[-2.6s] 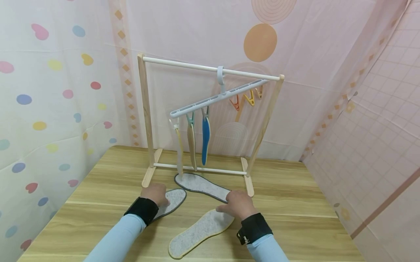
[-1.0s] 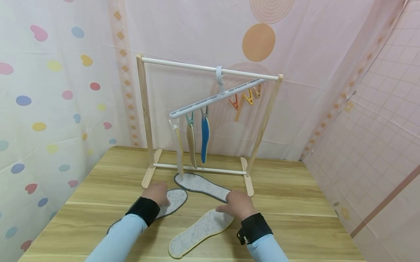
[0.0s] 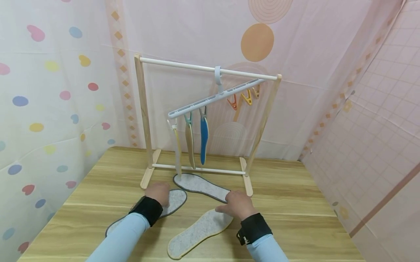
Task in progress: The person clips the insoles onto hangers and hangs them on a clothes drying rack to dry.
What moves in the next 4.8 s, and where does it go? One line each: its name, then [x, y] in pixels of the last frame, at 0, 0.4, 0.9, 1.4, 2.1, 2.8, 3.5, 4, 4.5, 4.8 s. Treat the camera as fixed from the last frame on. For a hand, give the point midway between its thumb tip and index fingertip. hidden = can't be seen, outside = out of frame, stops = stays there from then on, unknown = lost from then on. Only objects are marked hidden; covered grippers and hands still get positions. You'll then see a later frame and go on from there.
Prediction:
gray insole with dark edge: [163, 208] [164, 208] [164, 208] [163, 208] [163, 203] [171, 193] [177, 185] [184, 179] [189, 174] [193, 169]
left hand: [158, 198] [158, 198] [158, 197] [158, 197] [160, 192] [168, 182] [174, 175] [180, 169] [182, 165] [185, 162]
right hand: [212, 207] [212, 207] [212, 206] [212, 207] [212, 206] [212, 206] [214, 200] [216, 195] [218, 188] [221, 183]

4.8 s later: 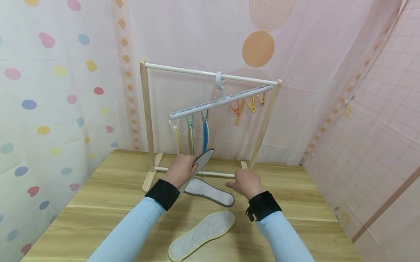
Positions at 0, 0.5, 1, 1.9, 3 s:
gray insole with dark edge: [194, 172] [198, 167] [203, 164] [208, 157] [211, 145]
left hand: [187, 165] [190, 161] [195, 157] [200, 150] [205, 143]
right hand: [222, 186] [223, 176] [226, 168] [227, 149] [231, 126]

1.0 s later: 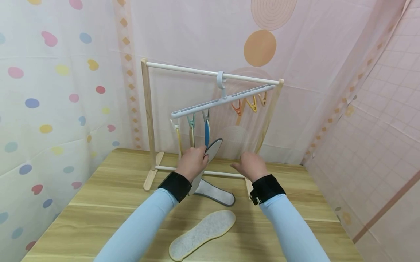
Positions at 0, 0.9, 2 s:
gray insole with dark edge: [205, 164] [209, 156] [213, 145]
left hand: [197, 156] [202, 149] [206, 143]
right hand: [228, 167] [229, 148] [233, 125]

